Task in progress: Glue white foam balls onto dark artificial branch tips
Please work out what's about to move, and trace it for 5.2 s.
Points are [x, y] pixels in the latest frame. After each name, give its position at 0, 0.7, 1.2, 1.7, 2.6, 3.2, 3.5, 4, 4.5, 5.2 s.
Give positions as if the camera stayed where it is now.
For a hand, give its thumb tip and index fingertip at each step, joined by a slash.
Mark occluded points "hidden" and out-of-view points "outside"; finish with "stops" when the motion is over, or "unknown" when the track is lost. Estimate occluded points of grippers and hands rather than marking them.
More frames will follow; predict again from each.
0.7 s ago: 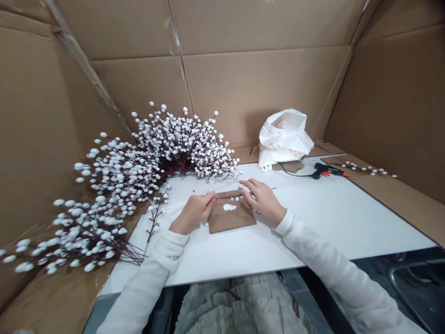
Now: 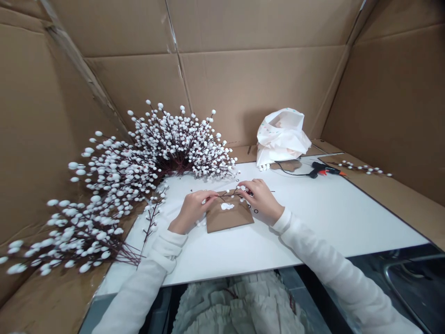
dark artificial branch with white foam balls: [229, 195] [229, 197] [230, 198] [230, 195] [223, 194] [220, 196] [220, 197] [219, 198] [217, 194] [215, 194]
left hand: [215, 198]/[218, 196] [218, 201]/[219, 201] [221, 203]/[223, 202] [218, 201]/[220, 198] [204, 190]/[205, 192] [206, 190]/[203, 193] [208, 191]/[205, 194] [209, 193]/[206, 195] [198, 187]/[198, 192] [193, 185]/[190, 192]
right hand: [239, 191]/[238, 188] [238, 195]/[236, 192] [240, 197]/[236, 194] [239, 194]/[237, 188] [240, 197]/[236, 191] [236, 202]/[231, 203] [238, 204]/[232, 205] [237, 204]/[233, 206] [240, 190]/[233, 192] [239, 198]/[240, 201]

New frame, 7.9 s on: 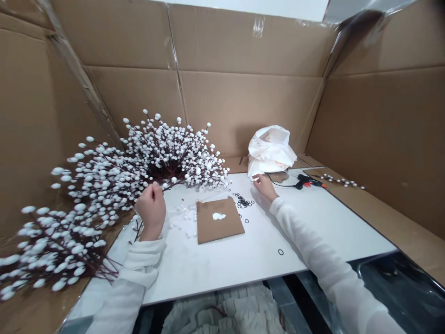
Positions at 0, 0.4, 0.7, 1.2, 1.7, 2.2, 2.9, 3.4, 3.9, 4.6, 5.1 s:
dark artificial branch with white foam balls: [178, 183] [190, 182] [219, 169] [230, 162] [225, 167] [228, 169] [230, 176] [233, 175] [233, 176] [234, 176] [222, 167]
white foam ball: [252, 178] [250, 180] [240, 177] [234, 186] [230, 191] [229, 192] [228, 195] [229, 194] [228, 195] [228, 195] [218, 188]
left hand: [156, 186]/[160, 198] [174, 189]/[180, 194] [204, 187]/[206, 193] [221, 189]/[220, 192] [222, 195]/[219, 200] [223, 196]/[221, 200] [223, 197]/[222, 201] [223, 197]/[222, 202] [223, 197]/[222, 202] [223, 197]/[223, 202] [213, 190]/[216, 196]
right hand: [257, 181]/[254, 178] [250, 179]/[250, 180] [241, 178]/[240, 179] [237, 184]/[235, 184] [234, 190]/[231, 193] [233, 191]/[231, 195] [231, 193]/[230, 195] [231, 194]/[231, 196] [230, 195]/[230, 196] [229, 195]/[230, 197] [252, 182]/[250, 177]

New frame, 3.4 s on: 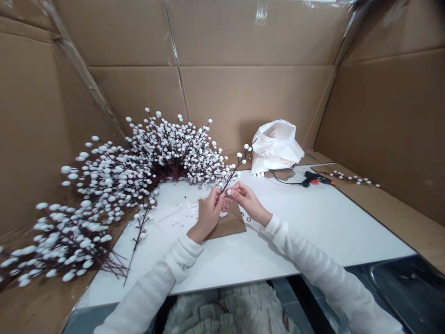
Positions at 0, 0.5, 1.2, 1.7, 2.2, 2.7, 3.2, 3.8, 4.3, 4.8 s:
dark artificial branch with white foam balls: [233, 173] [233, 173] [234, 173] [222, 165] [226, 174] [230, 178] [233, 188] [220, 198] [218, 200] [217, 201]
white foam ball: [229, 192] [228, 193] [228, 193] [218, 185] hidden hidden hidden hidden hidden hidden
white foam ball: hidden hidden hidden [253, 176] [250, 173] [238, 182] [243, 183] [228, 194] [234, 185] [233, 187]
left hand: [223, 195]/[222, 199] [223, 195]/[222, 200] [223, 195]/[223, 200] [213, 188]/[216, 194] [214, 191]/[217, 184] [220, 190]/[223, 192] unknown
right hand: [231, 192]/[231, 193] [230, 193]/[230, 194] [229, 192]/[230, 195] [255, 179]/[253, 174] [250, 173]/[249, 173] [237, 183]/[233, 183] [234, 186]/[239, 192] [225, 199]/[224, 201] [235, 186]/[235, 187] [235, 186]/[233, 188]

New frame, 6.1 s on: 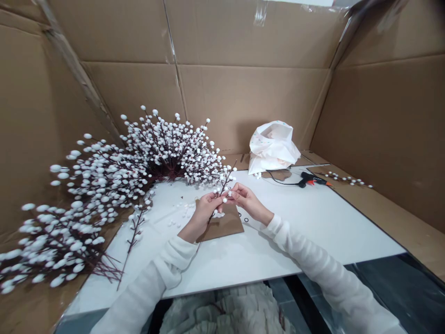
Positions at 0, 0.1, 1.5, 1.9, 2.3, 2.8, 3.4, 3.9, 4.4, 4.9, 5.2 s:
dark artificial branch with white foam balls: [220, 198] [220, 198] [222, 197] [222, 198] [222, 198] [223, 198] [221, 197] [222, 202] [217, 214] [217, 221] [226, 224]
white foam ball: hidden hidden hidden hidden hidden hidden hidden [255, 179] [254, 179] [237, 183] [236, 186]
left hand: [226, 197]/[224, 201] [226, 198]/[224, 202] [229, 199]/[225, 203] [229, 200]/[225, 203] [229, 199]/[225, 203] [228, 199]/[225, 203] [225, 191]/[225, 196] [224, 196]/[221, 190] [223, 196]/[223, 198] [220, 188]/[228, 200] [228, 196]/[228, 201]
right hand: [232, 193]/[233, 196] [232, 193]/[233, 196] [233, 195]/[232, 198] [232, 195]/[233, 198] [233, 195]/[233, 198] [233, 196]/[233, 197] [253, 183]/[251, 177] [258, 183]/[255, 182] [255, 182]/[252, 180] [236, 184]/[237, 184] [237, 184]/[238, 185]

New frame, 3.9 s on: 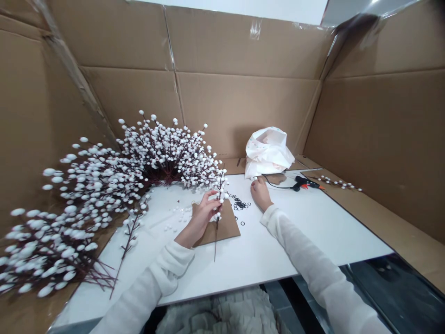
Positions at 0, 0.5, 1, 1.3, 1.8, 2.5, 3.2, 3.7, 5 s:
dark artificial branch with white foam balls: [219, 206] [214, 218] [213, 225] [222, 228] [221, 229] [219, 230] [219, 231] [219, 232] [227, 235]
white foam ball: [252, 183] [250, 183] [233, 187] [232, 190] [229, 193] [226, 196] [226, 197] stops
left hand: [221, 200]/[218, 194] [220, 200]/[220, 202] [217, 192]/[225, 204] [225, 200]/[225, 205] [223, 198]/[225, 206] [224, 200]/[222, 203] [225, 201]/[222, 204] [227, 200]/[221, 205] [227, 204]/[225, 206]
right hand: [254, 187]/[251, 186] [251, 186]/[249, 184] [233, 188]/[234, 188] [233, 188]/[234, 190] [231, 192]/[233, 198] [229, 195]/[229, 200] [228, 196]/[230, 200] [227, 197]/[229, 201] [227, 200]/[231, 202]

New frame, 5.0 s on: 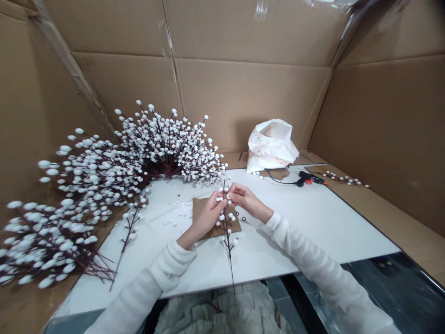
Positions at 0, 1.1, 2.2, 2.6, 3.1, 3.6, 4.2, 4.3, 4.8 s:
dark artificial branch with white foam balls: [227, 231] [224, 236] [212, 243] [211, 243] [211, 244] [212, 245] [215, 248] stops
white foam ball: hidden [235, 172] [230, 190] [230, 191] [230, 191] [231, 191] [230, 195] stops
right hand: [228, 195]/[232, 197] [236, 175]/[234, 175] [234, 187]/[230, 191] [233, 189]/[229, 192] [233, 190]/[228, 193] [233, 189]/[228, 194] [232, 192]/[229, 196] stops

